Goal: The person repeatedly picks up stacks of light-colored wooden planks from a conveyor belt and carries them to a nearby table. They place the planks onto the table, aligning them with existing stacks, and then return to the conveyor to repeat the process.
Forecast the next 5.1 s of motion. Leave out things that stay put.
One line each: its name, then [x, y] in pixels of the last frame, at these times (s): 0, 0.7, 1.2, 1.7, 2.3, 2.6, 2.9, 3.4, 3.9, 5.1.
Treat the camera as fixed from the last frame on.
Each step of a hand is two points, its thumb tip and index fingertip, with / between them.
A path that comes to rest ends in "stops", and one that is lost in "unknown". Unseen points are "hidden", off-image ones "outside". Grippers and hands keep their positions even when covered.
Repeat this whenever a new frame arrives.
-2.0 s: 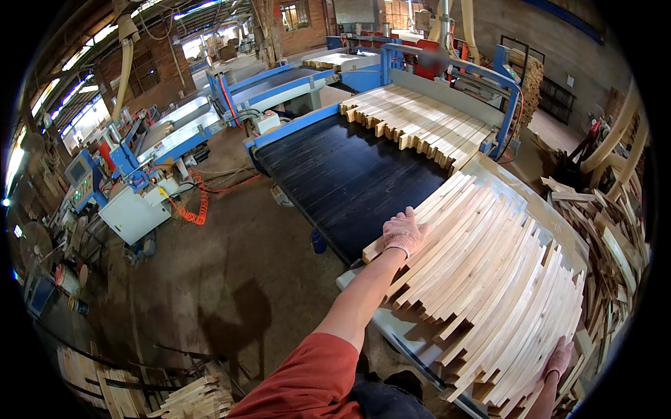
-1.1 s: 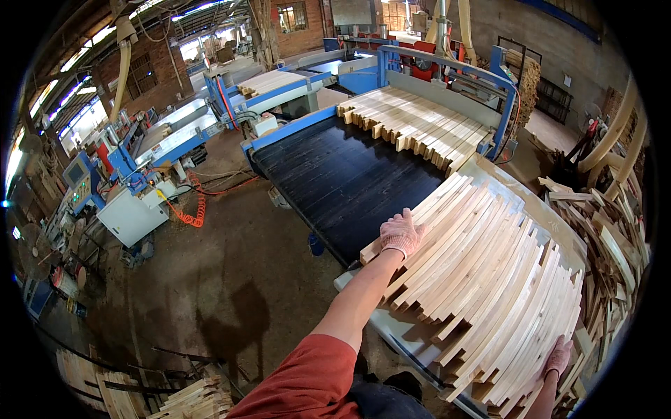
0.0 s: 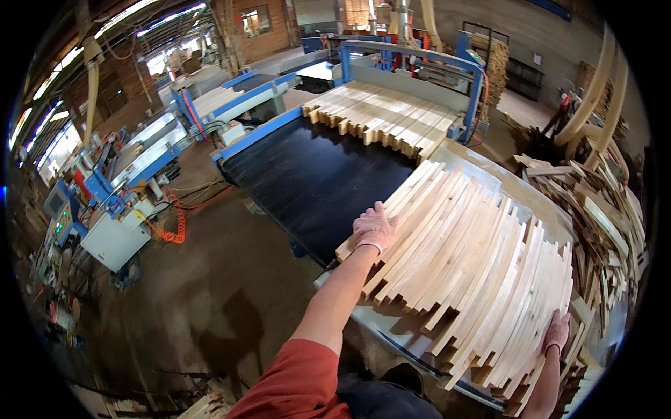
wide batch of pale wooden planks: [474, 262] [476, 270] [479, 271] [479, 270] [479, 271] [479, 271] [479, 271] [479, 269] [474, 262] [467, 276]
left hand: [398, 218]/[376, 206] [396, 218]/[374, 203] [394, 217]/[372, 203] [393, 217]/[372, 202] [392, 218]/[371, 203] [392, 218]/[371, 203] [392, 217]/[371, 204] [393, 219]/[372, 204] [391, 223]/[371, 205] [367, 214]/[342, 199]
right hand: [559, 311]/[566, 313] [558, 313]/[566, 317] [557, 312]/[567, 317] [557, 313]/[566, 317] [556, 313]/[566, 318] [556, 312]/[567, 317] [556, 312]/[568, 317] [556, 313]/[567, 318] [556, 327]/[547, 344] [524, 328]/[518, 343]

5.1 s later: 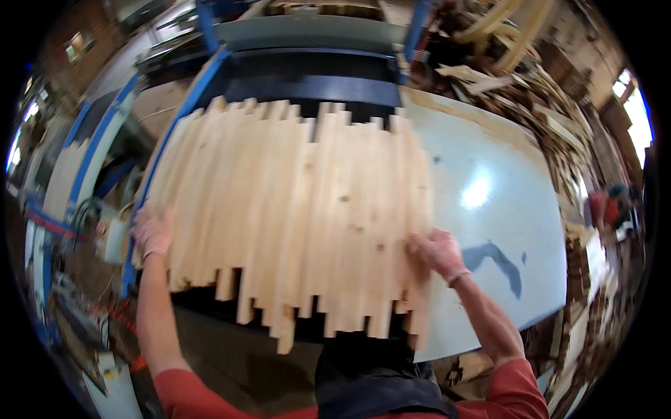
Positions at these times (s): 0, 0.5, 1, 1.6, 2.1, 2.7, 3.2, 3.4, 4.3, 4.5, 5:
wide batch of pale wooden planks: [291, 215] [273, 214] [263, 216] [153, 100] stops
narrow batch of pale wooden planks: hidden hidden hidden [588, 276] [588, 276] [588, 276] [588, 276] [588, 276] [579, 265] [585, 263] [587, 266]
left hand: [167, 208]/[145, 207] [147, 236]/[134, 221] [126, 244]/[110, 231] [139, 208]/[158, 205] [316, 363]/[328, 364] [432, 388]/[426, 385] [527, 344]/[523, 344] [554, 291]/[552, 284] [548, 223]/[540, 220] [563, 229]/[554, 225] [557, 235]/[551, 238]
right hand: [412, 236]/[419, 253] [390, 221]/[400, 231] [432, 229]/[441, 212] [255, 221]/[276, 202] [345, 374]/[354, 362] [403, 411]/[402, 404] [493, 391]/[489, 387] [538, 357]/[535, 355] [572, 294]/[571, 298] [571, 293]/[570, 297] [577, 302]/[575, 299]

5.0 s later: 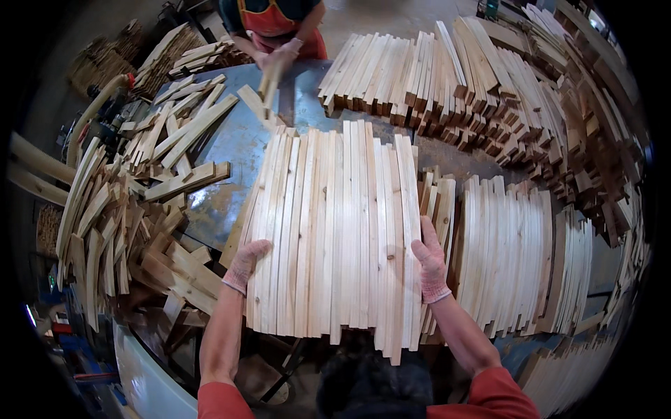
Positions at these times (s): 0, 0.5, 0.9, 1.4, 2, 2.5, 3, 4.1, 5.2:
narrow batch of pale wooden planks: [335, 235] [335, 309] [243, 398] outside outside outside outside outside outside
medium batch of pale wooden planks: hidden [339, 192] [339, 192] [339, 192] [339, 192] [339, 192] [339, 192] [339, 192] [336, 227]
left hand: [264, 245]/[274, 242] [279, 326]/[284, 306] outside/[220, 399] outside outside outside outside outside [242, 201]/[256, 200]
right hand: [416, 243]/[418, 217] [423, 294]/[413, 278] [337, 358]/[323, 337] outside outside outside outside outside [410, 244]/[430, 223]

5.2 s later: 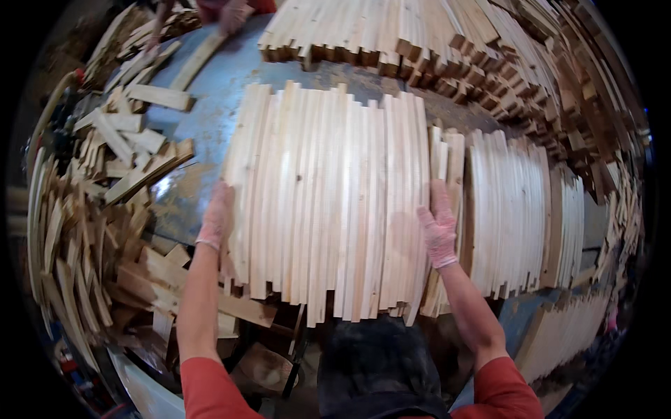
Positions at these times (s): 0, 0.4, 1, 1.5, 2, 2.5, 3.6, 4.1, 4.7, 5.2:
medium batch of pale wooden planks: [327, 199] [326, 196] [322, 200] [321, 240] [283, 339] outside outside outside outside outside
left hand: [209, 188]/[226, 182] [221, 196]/[231, 197] [233, 207]/[239, 209] [236, 267]/[243, 241] [247, 405]/[225, 372] outside outside outside stops
right hand: [420, 207]/[437, 181] [406, 208]/[422, 184] [407, 206]/[407, 196] [427, 240]/[419, 232] [405, 275]/[390, 252] [309, 411]/[288, 392] outside outside outside/[213, 414] outside/[213, 405]

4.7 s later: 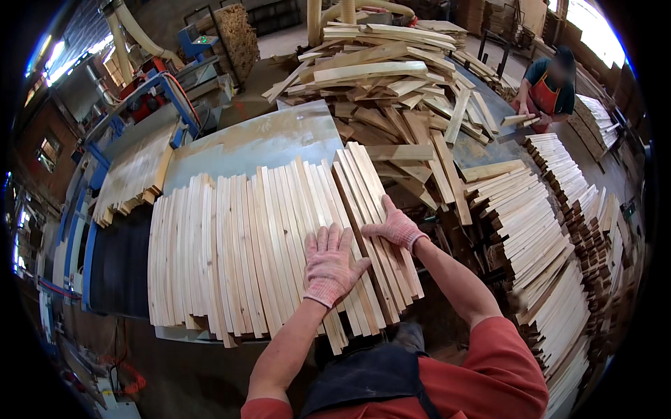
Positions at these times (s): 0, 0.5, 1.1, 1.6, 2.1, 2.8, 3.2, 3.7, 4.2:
medium batch of pale wooden planks: [304, 251] [304, 253] [305, 249] [159, 270] stops
small bundle of a few wooden planks: [380, 228] [381, 225] [386, 211] [225, 240] [219, 252] [217, 226] [171, 266] stops
left hand: [367, 259]/[345, 227] [372, 257]/[359, 227] [374, 275]/[360, 243] [229, 365]/[223, 344] [268, 402]/[272, 404] [246, 385]/[253, 385] [249, 385]/[253, 383] [236, 400]/[250, 401] [215, 418]/outside
right hand: [364, 233]/[389, 197] [371, 227]/[391, 197] [391, 215]/[399, 179] [229, 228]/[245, 182] [229, 244]/[237, 205] [231, 223]/[229, 184] [169, 249]/[159, 224] [125, 334]/[121, 315] [219, 351]/[221, 346]

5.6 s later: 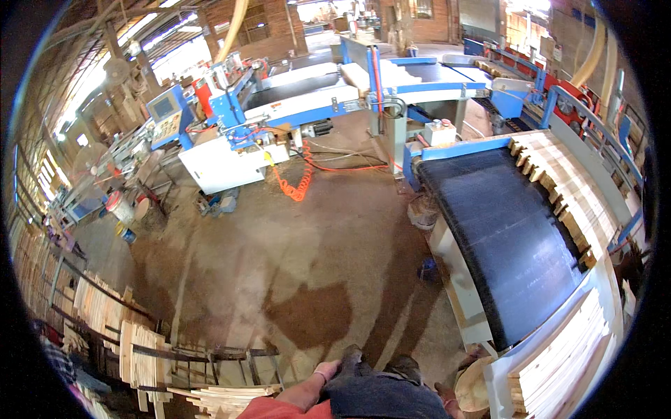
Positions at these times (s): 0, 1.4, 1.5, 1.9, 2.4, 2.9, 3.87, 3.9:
right hand: [433, 388]/[437, 390] [428, 383]/[428, 384] [426, 384]/[426, 383] [421, 386]/[423, 387] [420, 385]/[419, 384] [418, 383]/[419, 387] [425, 383]/[430, 379] [431, 380]/[435, 378]

